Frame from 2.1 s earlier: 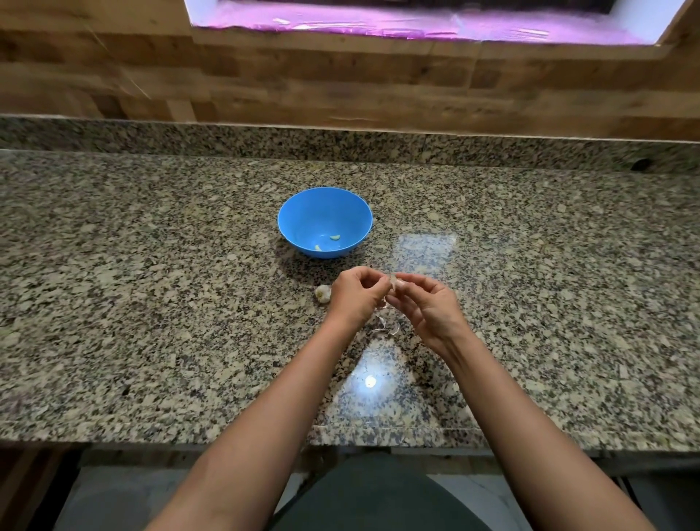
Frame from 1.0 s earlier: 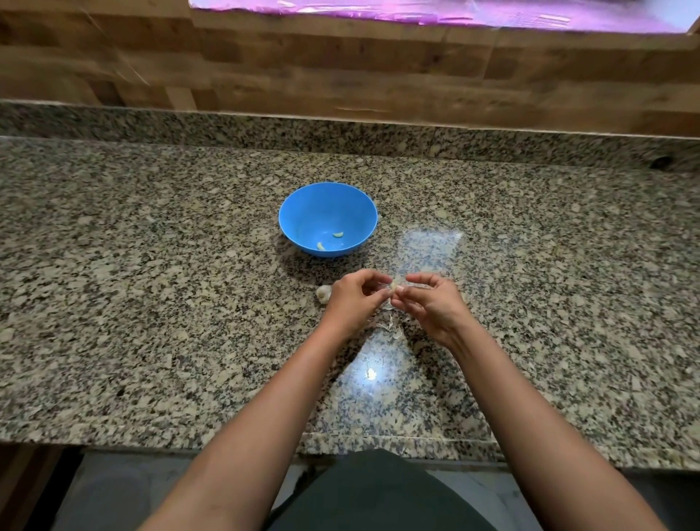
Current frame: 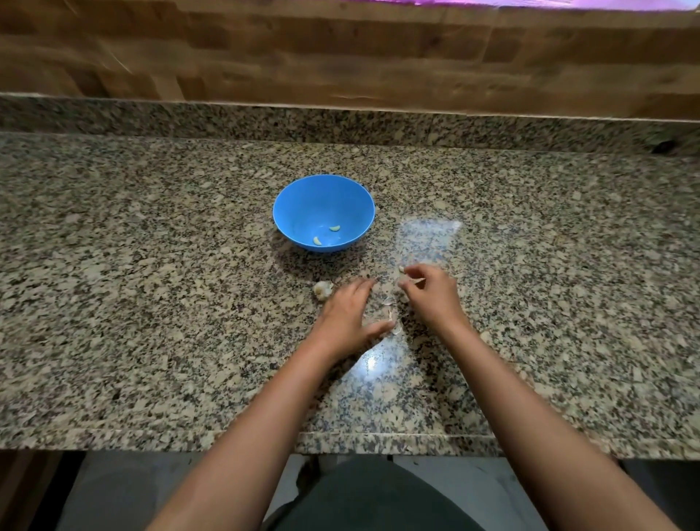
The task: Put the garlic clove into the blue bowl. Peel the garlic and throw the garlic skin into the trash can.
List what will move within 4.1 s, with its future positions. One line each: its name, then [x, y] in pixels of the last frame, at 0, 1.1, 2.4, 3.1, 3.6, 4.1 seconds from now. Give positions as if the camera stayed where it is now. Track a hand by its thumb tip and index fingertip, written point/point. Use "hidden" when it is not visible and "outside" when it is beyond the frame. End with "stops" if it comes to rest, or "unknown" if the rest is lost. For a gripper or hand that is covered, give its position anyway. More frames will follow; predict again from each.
papery garlic skin: [389, 314] [418, 328] outside outside hidden hidden
left hand: [394, 322]/[375, 275] [384, 330]/[389, 320] outside outside outside outside
right hand: [401, 278]/[403, 267] [421, 327]/[415, 320] outside outside outside outside

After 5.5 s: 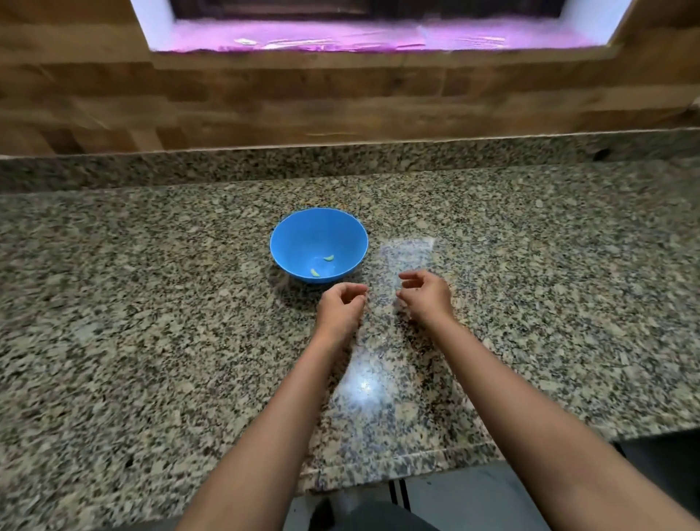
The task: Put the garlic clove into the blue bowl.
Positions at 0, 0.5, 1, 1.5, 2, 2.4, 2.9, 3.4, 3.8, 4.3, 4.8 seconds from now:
garlic bulb: hidden hidden hidden hidden [334, 323] [349, 321] [356, 323] [355, 326] [356, 325] [356, 317] [331, 318]
garlic clove: hidden [376, 257] [323, 257] stops
left hand: [361, 298]/[367, 290] [342, 290]/[350, 282] [339, 291]/[334, 285] [340, 308]/[339, 313] [345, 325]/[337, 308] [355, 321]/[351, 308] [355, 315]/[366, 313] [353, 316]/[366, 322] [354, 312]/[371, 314] [358, 310]/[360, 307] [331, 313]/[319, 315]
right hand: [401, 292]/[400, 278] [374, 257]/[380, 243] [349, 267]/[342, 269] [372, 289]/[351, 305] [367, 319]/[363, 318] [360, 321]/[353, 317] [357, 321]/[357, 312] [353, 327]/[353, 316] [355, 325]/[355, 316] [365, 306]/[364, 306] [377, 309]/[378, 314]

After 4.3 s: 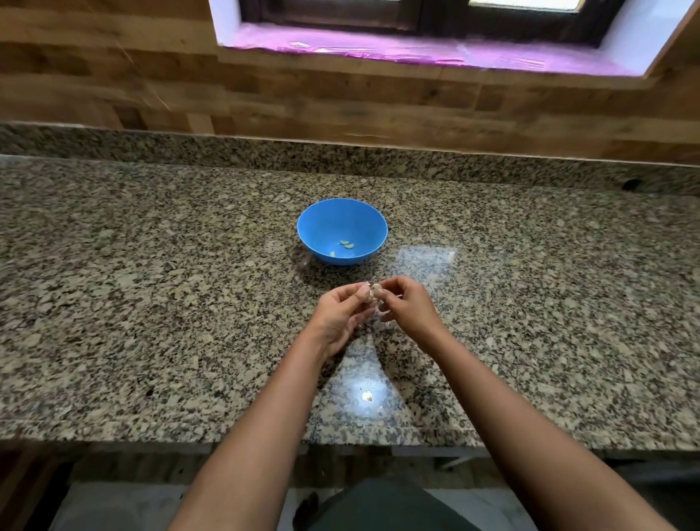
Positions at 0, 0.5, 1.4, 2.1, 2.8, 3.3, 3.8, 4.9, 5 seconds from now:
garlic bulb: [367, 294] [344, 297] stops
garlic clove: [377, 291] [389, 299] [382, 323] [399, 326] [402, 315] [395, 307] [405, 300] [387, 308] [387, 308]
left hand: [370, 289]/[373, 287] [345, 292]/[333, 293] [376, 328]/[364, 303] [393, 340]/[378, 306] [388, 316]/[389, 314] [394, 307]/[390, 307] [398, 328]/[393, 328] [384, 306]/[385, 311] [387, 305]/[386, 313]
right hand: [378, 288]/[376, 288] [388, 293]/[388, 298] [392, 317]/[387, 319] [408, 321]/[402, 325] [404, 323]/[399, 321] [399, 312]/[396, 311] [406, 300]/[400, 296] [386, 313]/[385, 306] [385, 312]/[386, 306]

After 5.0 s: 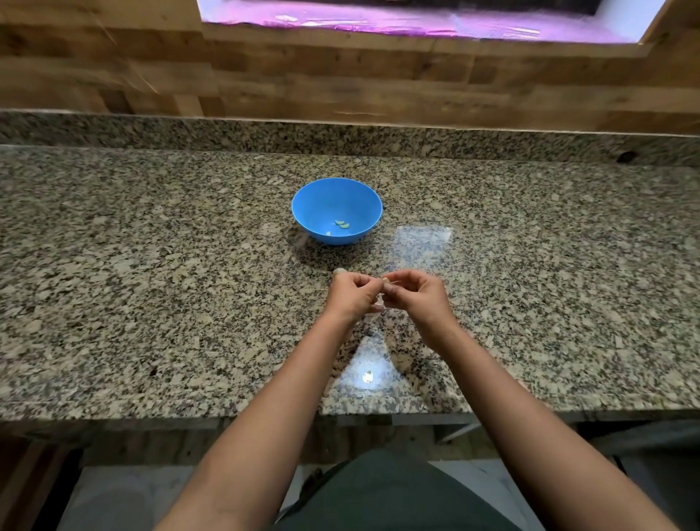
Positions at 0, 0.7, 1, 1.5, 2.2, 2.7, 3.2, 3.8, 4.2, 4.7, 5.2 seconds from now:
left hand: [383, 281]/[382, 289] [388, 278]/[390, 285] [381, 279]/[377, 285] [383, 280]/[381, 288] [385, 279]/[386, 282] [391, 270]/[401, 282] [383, 289]/[388, 284] [390, 283]/[391, 279] [391, 284]/[392, 276] [390, 279]/[384, 280] [373, 291]/[373, 286]
right hand: [382, 288]/[382, 282] [391, 282]/[389, 278] [386, 284]/[386, 286] [387, 288]/[387, 294] [392, 280]/[387, 277] [391, 277]/[385, 275] [391, 291]/[386, 283] [393, 284]/[393, 279] [399, 277]/[396, 279] [389, 284]/[387, 280] [398, 298]/[393, 287]

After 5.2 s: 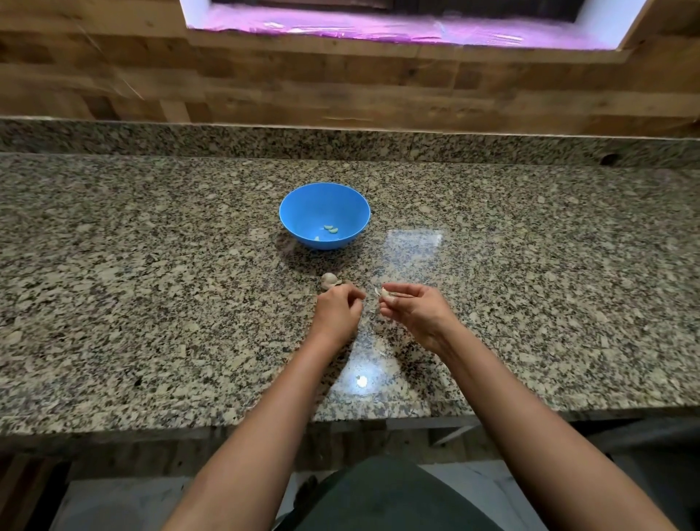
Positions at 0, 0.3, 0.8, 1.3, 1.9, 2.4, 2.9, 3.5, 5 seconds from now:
left hand: [361, 295]/[361, 291] [372, 293]/[370, 290] [381, 292]/[380, 291] [385, 289]/[384, 289] [382, 284]/[379, 285] [380, 282]/[380, 283] [390, 292]/[388, 285] [372, 294]/[371, 297] [377, 300]/[374, 295]
right hand: [386, 302]/[381, 291] [383, 297]/[381, 294] [385, 290]/[382, 285] [387, 291]/[386, 286] [387, 286]/[385, 281] [389, 287]/[386, 281] [390, 288]/[390, 283] [386, 308]/[381, 300] [379, 307]/[378, 299]

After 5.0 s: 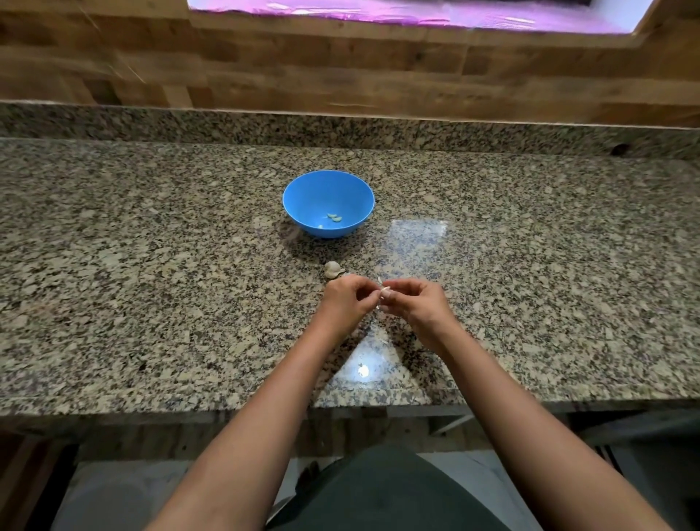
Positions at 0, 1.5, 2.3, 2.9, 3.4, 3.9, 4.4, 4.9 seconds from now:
garlic clove: [385, 291] [386, 286] [390, 290] [385, 286] [387, 285] [392, 282] [403, 282] [404, 283]
left hand: [380, 289]/[378, 284] [381, 291]/[386, 285] [364, 286]/[366, 285] [380, 286]/[381, 290] [383, 284]/[384, 288] [375, 287]/[374, 289] [353, 290]/[359, 283] [355, 291]/[352, 267]
right hand: [382, 296]/[382, 288] [389, 285]/[389, 282] [388, 297]/[385, 290] [384, 290]/[386, 278] [386, 292]/[385, 279] [395, 285]/[393, 280] [398, 286]/[400, 276] [357, 325]/[387, 284]

